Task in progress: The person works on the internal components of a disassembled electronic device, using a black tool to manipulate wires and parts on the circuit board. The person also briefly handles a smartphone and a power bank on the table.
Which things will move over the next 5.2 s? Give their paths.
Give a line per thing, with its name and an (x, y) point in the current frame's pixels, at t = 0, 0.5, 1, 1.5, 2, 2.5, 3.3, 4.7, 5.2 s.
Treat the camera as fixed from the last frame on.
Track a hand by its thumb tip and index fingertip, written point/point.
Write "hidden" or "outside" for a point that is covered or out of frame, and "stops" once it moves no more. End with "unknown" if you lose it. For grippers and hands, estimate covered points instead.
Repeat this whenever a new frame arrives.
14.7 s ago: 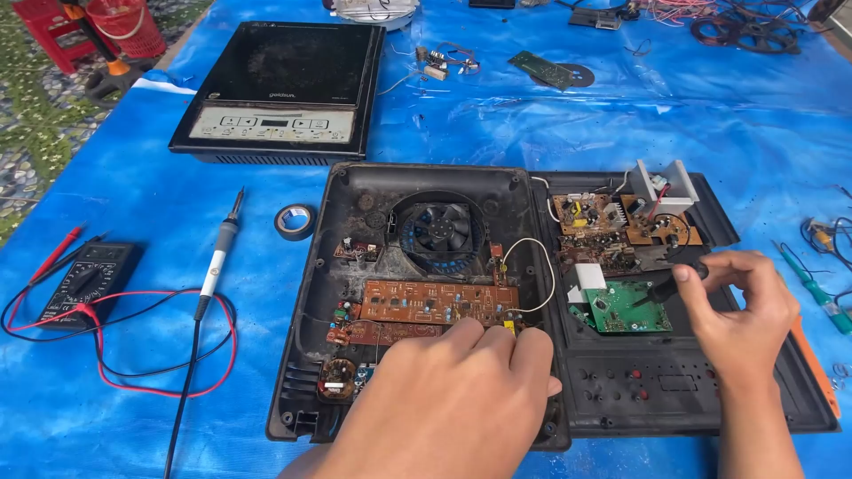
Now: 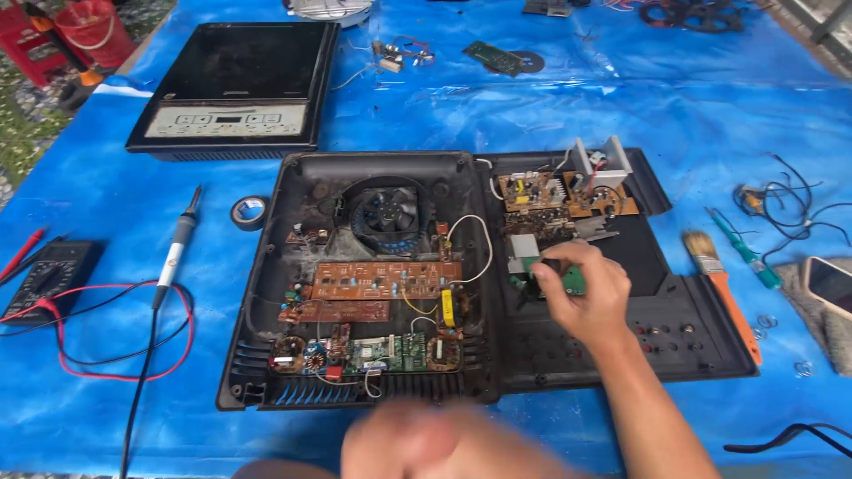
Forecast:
black screwdriver: (541, 274) (544, 266) (540, 273) (521, 268) (478, 229) (404, 171) (439, 227) (229, 311) hidden
right hand: (539, 263)/(550, 253) (534, 257)/(545, 247) (527, 264)/(539, 255) (516, 278)/(518, 250) (485, 226)/(500, 214) (392, 174)/(396, 170) (426, 233)/(432, 227) (411, 472)/(406, 448) (474, 471)/(471, 451)

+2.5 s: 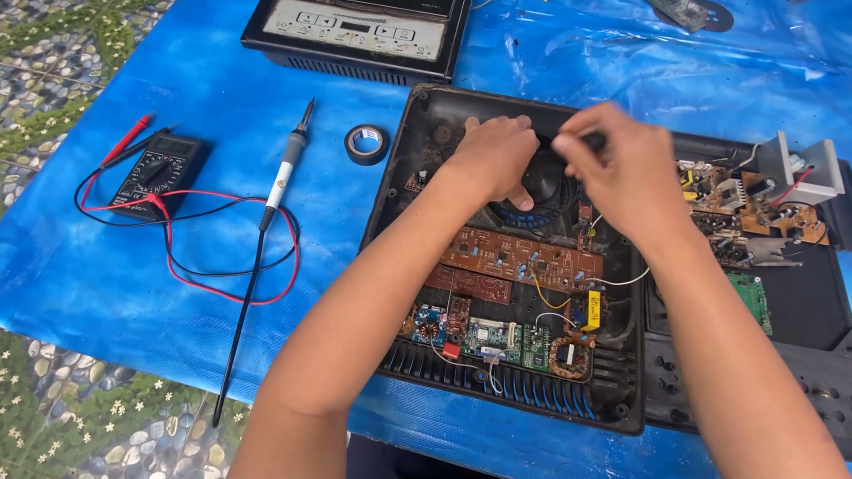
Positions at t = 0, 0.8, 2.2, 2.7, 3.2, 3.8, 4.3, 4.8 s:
black screwdriver: (579, 142) (623, 229) (379, 289) hidden hidden hidden hidden (629, 186)
left hand: (526, 205)/(523, 158) (531, 205)/(542, 166) (386, 317)/(396, 264) (434, 237)/(409, 235) (431, 231)/(412, 230) (454, 218)/(441, 197) (440, 214)/(452, 213) (575, 227)/(607, 171)
right hand: (561, 143)/(568, 139) (603, 233)/(610, 225) outside/(504, 457) (537, 472)/(538, 452) outside/(531, 443) outside/(525, 448) (528, 471)/(521, 455) (630, 437)/(648, 383)

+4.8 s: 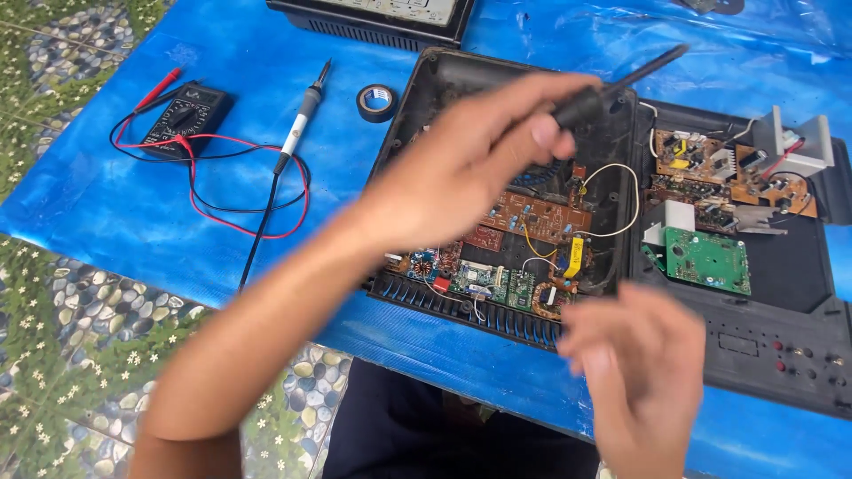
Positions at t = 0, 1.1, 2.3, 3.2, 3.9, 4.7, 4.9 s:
black screwdriver: (599, 97) (538, 223) (538, 237) (529, 259) (549, 246) (653, 299) (661, 298)
left hand: (549, 129)/(585, 91) (458, 291)/(457, 291) (479, 289)/(471, 289) (468, 299)/(458, 302) (461, 293)/(466, 311) (561, 312)/(569, 296) (554, 320)/(561, 299)
right hand: (595, 343)/(616, 300) (523, 233)/(527, 221) (525, 248)/(521, 228) (513, 271)/(517, 255) (542, 260)/(539, 241) (655, 308)/(672, 278) (658, 304)/(675, 276)

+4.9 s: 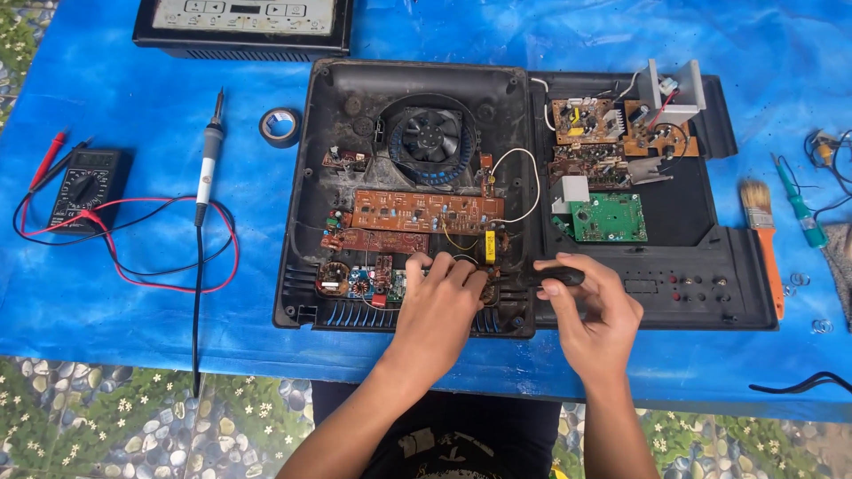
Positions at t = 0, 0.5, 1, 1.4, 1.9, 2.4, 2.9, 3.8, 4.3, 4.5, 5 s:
black screwdriver: (549, 275) (518, 291) (515, 298) (526, 298) (531, 313) (825, 374) outside outside outside outside outside
left hand: (477, 303)/(480, 284) (454, 300)/(479, 280) (457, 301)/(481, 276) (476, 298)/(488, 277) (482, 307)/(493, 281) (473, 309)/(480, 280) (459, 295)/(459, 285) (445, 289)/(445, 274) (462, 293)/(462, 280) (463, 296)/(465, 279) (473, 294)/(475, 278)
right hand: (548, 280)/(556, 255) (522, 303)/(530, 284) (514, 316)/(518, 291) (511, 316)/(522, 290) (512, 321)/(522, 294) outside outside outside outside outside outside

